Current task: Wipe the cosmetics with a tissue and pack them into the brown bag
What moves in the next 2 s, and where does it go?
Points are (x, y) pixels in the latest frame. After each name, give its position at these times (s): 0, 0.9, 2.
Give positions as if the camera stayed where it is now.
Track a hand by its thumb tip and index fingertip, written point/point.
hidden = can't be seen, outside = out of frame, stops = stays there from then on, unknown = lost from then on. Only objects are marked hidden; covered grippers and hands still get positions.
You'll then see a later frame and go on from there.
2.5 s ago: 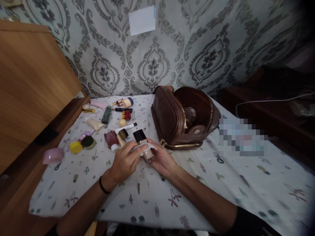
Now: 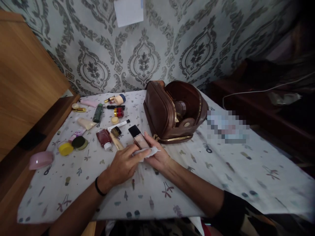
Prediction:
white tissue: (148, 152) (141, 142) (141, 142)
left hand: (138, 156)/(151, 149) (132, 149)/(142, 137) (131, 147)/(141, 138)

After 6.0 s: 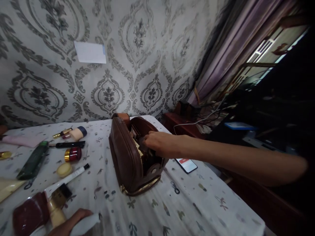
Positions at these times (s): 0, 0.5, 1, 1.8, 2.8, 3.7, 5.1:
white tissue: hidden hidden (65, 227) (78, 215) hidden outside outside
dark red bottle with white cap: (31, 216) (31, 216) (31, 216) (31, 216) (24, 213) (55, 220) (87, 219)
right hand: (156, 149)/(149, 148) (129, 189)/(140, 192) outside (77, 219)/(81, 220) outside/(14, 227) (61, 203)/(65, 198) outside/(76, 210)

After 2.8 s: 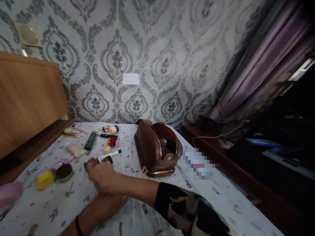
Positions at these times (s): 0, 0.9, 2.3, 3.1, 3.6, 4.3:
white tissue: hidden (98, 163) (113, 170) (117, 172) (118, 175) hidden
dark red bottle with white cap: (92, 165) (109, 170) (124, 178) (126, 179) (127, 180) (126, 177)
left hand: (124, 194)/(130, 181) (96, 153)/(102, 155) (118, 164)/(123, 163) (119, 168)/(120, 154) (121, 170)/(119, 172) unknown
right hand: (96, 177)/(90, 168) (117, 158)/(116, 159) (122, 184)/(121, 167) (127, 184)/(123, 165) (126, 184)/(124, 165) (127, 176)/(126, 168)

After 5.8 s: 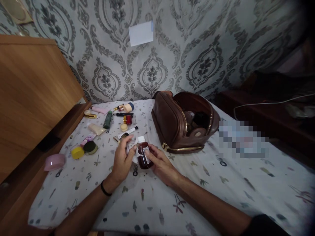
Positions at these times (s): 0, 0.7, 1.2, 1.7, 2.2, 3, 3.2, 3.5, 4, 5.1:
white tissue: (132, 150) (146, 155) (152, 160) (141, 149) (150, 155) (138, 148) (138, 148) (147, 153) (144, 149) (144, 150)
dark red bottle with white cap: (144, 154) (150, 147) (151, 145) (149, 153) (148, 144) (148, 151) (149, 150) (152, 144) (152, 149) (150, 149)
left hand: (134, 145)/(134, 136) (144, 158)/(152, 152) (149, 166)/(160, 164) (140, 152)/(145, 140) (146, 162)/(157, 154) (136, 150)/(144, 140) (137, 151)/(144, 140) (144, 160)/(155, 153) (142, 157)/(151, 147) (142, 158)/(149, 144)
right hand: (145, 150)/(141, 147) (151, 143)/(148, 143) (154, 141)/(149, 147) (149, 147)/(145, 143) (154, 142)/(147, 142) (151, 144)/(147, 143) (152, 142)/(146, 142) (155, 139)/(151, 140) (152, 142)/(151, 141) (152, 143)/(149, 143)

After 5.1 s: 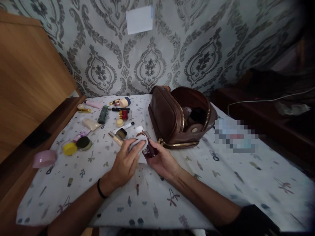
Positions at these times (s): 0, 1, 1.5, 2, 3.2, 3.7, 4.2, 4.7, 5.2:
white tissue: (140, 146) (136, 151) (137, 158) (138, 158) (133, 147) (139, 153) (131, 154) (154, 158) (185, 162)
dark red bottle with white cap: (146, 144) (150, 137) (151, 141) (151, 140) (142, 150) (148, 142) (142, 147) (156, 161) (225, 131)
left hand: (137, 153)/(145, 140) (136, 148)/(136, 133) (140, 148)/(141, 141) (140, 146)/(138, 147) (134, 145)/(140, 138) (143, 151)/(143, 138) (139, 149)/(134, 138) unknown
right hand: (148, 139)/(145, 138) (149, 140)/(153, 131) (142, 148)/(154, 132) (143, 146)/(151, 130) (138, 157)/(140, 145) (148, 144)/(147, 138) (142, 153)/(140, 141) (173, 178)/(150, 146) (267, 125)/(235, 115)

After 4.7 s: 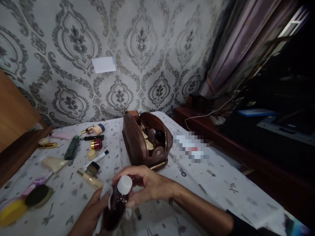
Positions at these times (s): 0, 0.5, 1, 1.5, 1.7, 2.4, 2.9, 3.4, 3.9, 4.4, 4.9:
white tissue: (124, 193) (152, 192) (161, 180) (159, 180) (157, 183) (158, 181) (157, 185) (158, 188) (156, 184) (135, 186) (72, 172)
dark red bottle with white cap: (117, 203) (161, 162) (159, 134) (157, 142) (158, 143) (160, 149) (158, 148) stops
right hand: (130, 223)/(113, 185) (177, 158)/(167, 147) (162, 132)/(164, 129) (159, 141)/(155, 139) (159, 143)/(157, 143) (164, 145)/(163, 148) (168, 151)/(162, 152) (174, 155)/(164, 154) (169, 158)/(160, 158) (164, 176)/(154, 170) (117, 191)/(109, 188)

